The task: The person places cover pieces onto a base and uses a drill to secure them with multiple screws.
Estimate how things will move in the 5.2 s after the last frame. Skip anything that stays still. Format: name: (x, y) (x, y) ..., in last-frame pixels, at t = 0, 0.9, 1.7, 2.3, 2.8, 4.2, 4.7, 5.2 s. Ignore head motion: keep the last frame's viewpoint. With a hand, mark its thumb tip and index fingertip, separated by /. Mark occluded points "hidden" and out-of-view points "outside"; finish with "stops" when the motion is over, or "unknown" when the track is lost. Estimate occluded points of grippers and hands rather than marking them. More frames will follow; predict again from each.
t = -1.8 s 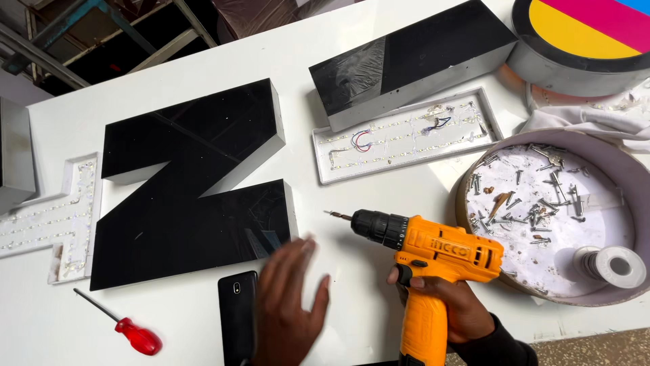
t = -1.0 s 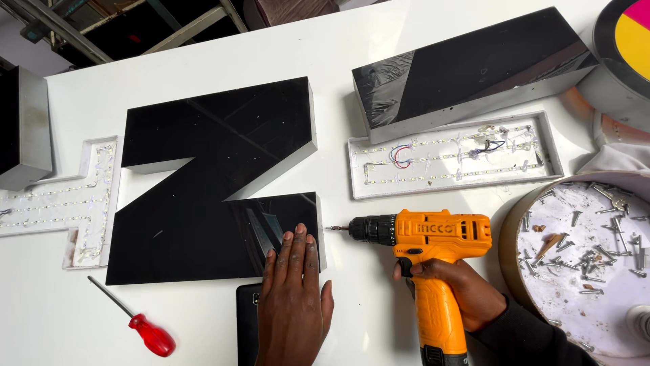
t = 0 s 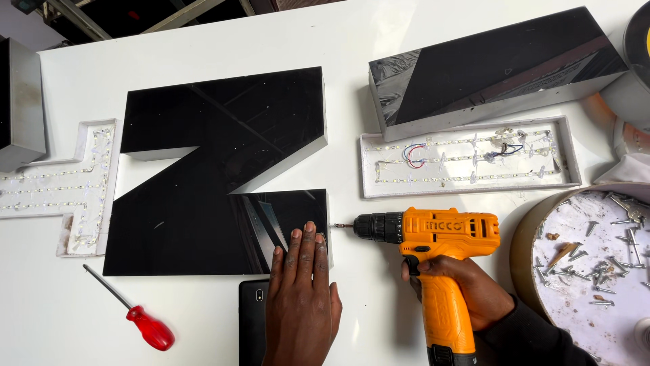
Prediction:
orange cordless drill: (439, 240) (429, 240) (489, 288) (480, 264) (464, 290) (456, 297) (460, 282) (520, 265)
small silver screw: hidden hidden hidden hidden (327, 247) (322, 247) (327, 231) (394, 181)
left hand: (333, 287)/(321, 237) (331, 286)/(321, 236) (410, 334)/(411, 335) (418, 298)/(421, 298) (314, 254)/(318, 258) (315, 247)/(319, 251) (330, 243)/(326, 237) (413, 128)/(393, 74)
right hand: (422, 269)/(409, 265) (407, 269)/(395, 252) (479, 302)/(447, 286) (466, 284)/(433, 269) (449, 332)/(416, 323) (434, 336)/(402, 319) (441, 321)/(408, 307) (494, 302)/(457, 279)

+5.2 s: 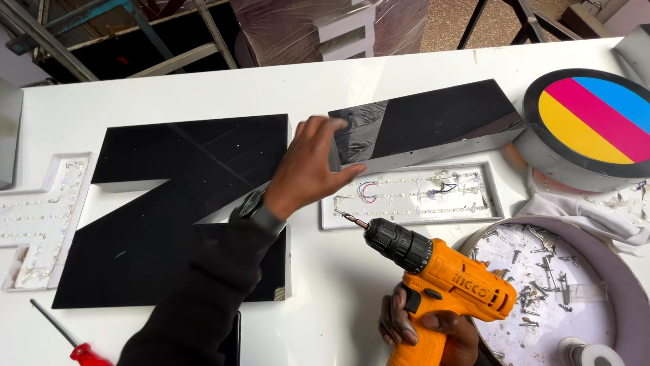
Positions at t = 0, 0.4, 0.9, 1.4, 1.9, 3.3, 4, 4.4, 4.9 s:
orange cordless drill: (449, 288) (466, 287) (451, 260) (408, 149) (391, 135) (381, 140) (381, 142) stops
black rectangular letter I cover: (425, 124) (422, 118) (165, 165) (151, 209) stops
small silver screw: (345, 215) (359, 199) (340, 195) (323, 148) (309, 141) (302, 145) stops
left hand: (363, 170)/(346, 126) (382, 166)/(376, 88) (178, 232)/(98, 198) (234, 244)/(153, 201) (284, 165)/(277, 142) stops
right hand: (429, 323)/(399, 303) (439, 314)/(412, 296) (442, 287)/(408, 279) (399, 148)/(379, 174) (384, 122)/(361, 147) (375, 129)/(354, 149) (370, 137)/(358, 142) (375, 136)/(352, 160) (377, 140)/(358, 165)

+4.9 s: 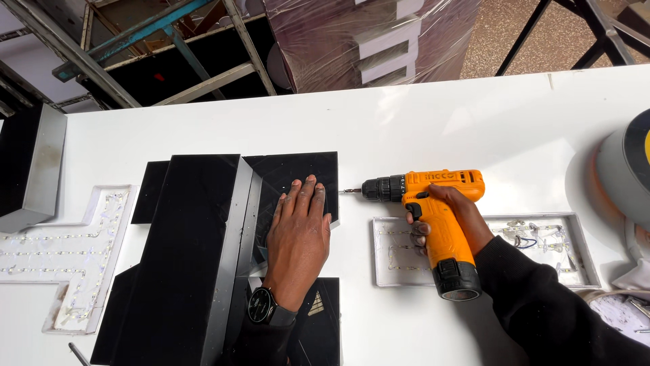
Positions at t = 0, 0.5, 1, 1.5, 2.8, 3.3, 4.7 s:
orange cordless drill: (435, 191) (433, 190) (429, 191) (428, 190) outside stops
black rectangular letter I cover: (185, 262) (185, 262) (185, 262) (185, 262) (192, 260) (233, 242) (467, 245)
right hand: (431, 188)/(407, 213) (424, 179)/(403, 212) (422, 180)/(400, 216) (418, 181)/(397, 212) outside outside/(479, 365) outside

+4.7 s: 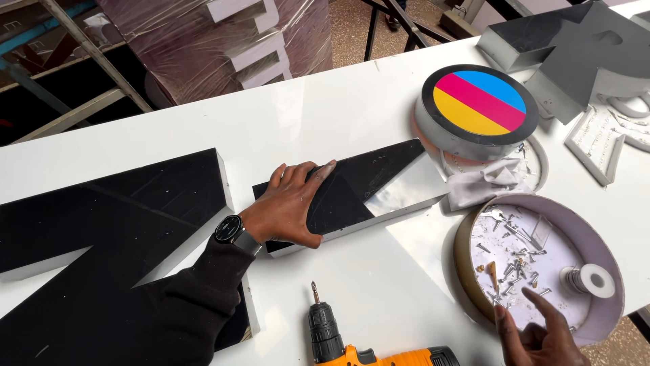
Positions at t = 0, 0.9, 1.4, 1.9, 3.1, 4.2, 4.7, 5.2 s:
black rectangular letter I cover: (350, 196) (334, 191) stops
left hand: (320, 243)/(334, 161) (277, 342)/(266, 299) outside outside outside outside outside outside

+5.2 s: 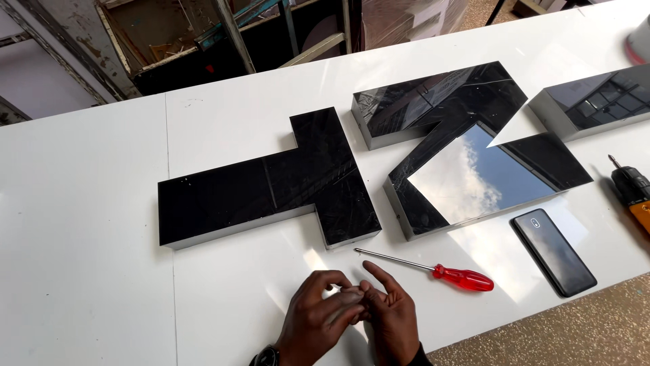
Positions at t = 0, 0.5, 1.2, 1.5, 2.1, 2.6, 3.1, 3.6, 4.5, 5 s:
small silver screw: hidden (354, 282) (355, 243) (352, 245) hidden hidden hidden hidden hidden hidden
left hand: (359, 302)/(361, 294) (354, 282)/(352, 285) (335, 266)/(340, 268) (336, 266)/(341, 270) (338, 268)/(344, 271) (339, 269)/(344, 273) (342, 269)/(347, 273) (346, 276)/(352, 276) (575, 316)/(569, 315) unknown
right hand: (363, 286)/(363, 263) (356, 293)/(357, 285) (358, 250)/(360, 248) (356, 251)/(358, 249) (356, 246)/(355, 243) (354, 243)/(359, 241) (352, 241)/(368, 246) (369, 287)/(378, 289) outside outside

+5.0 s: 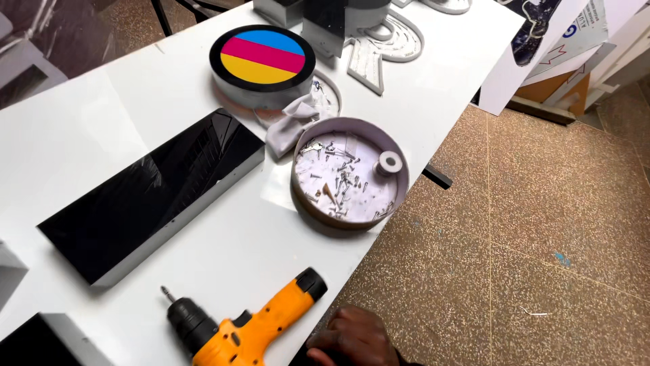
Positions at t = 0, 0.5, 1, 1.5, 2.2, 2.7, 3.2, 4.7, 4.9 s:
bunch of small silver screws: hidden hidden hidden hidden (365, 145) (354, 176) (342, 207) hidden hidden
right hand: (307, 347)/(312, 340) (373, 156)/(367, 146) (369, 133)/(366, 134) (356, 168)/(354, 160) (367, 147)/(364, 152) (353, 139)/(349, 135) (361, 165)/(352, 159) (391, 200)/(397, 207) (389, 206)/(395, 213)

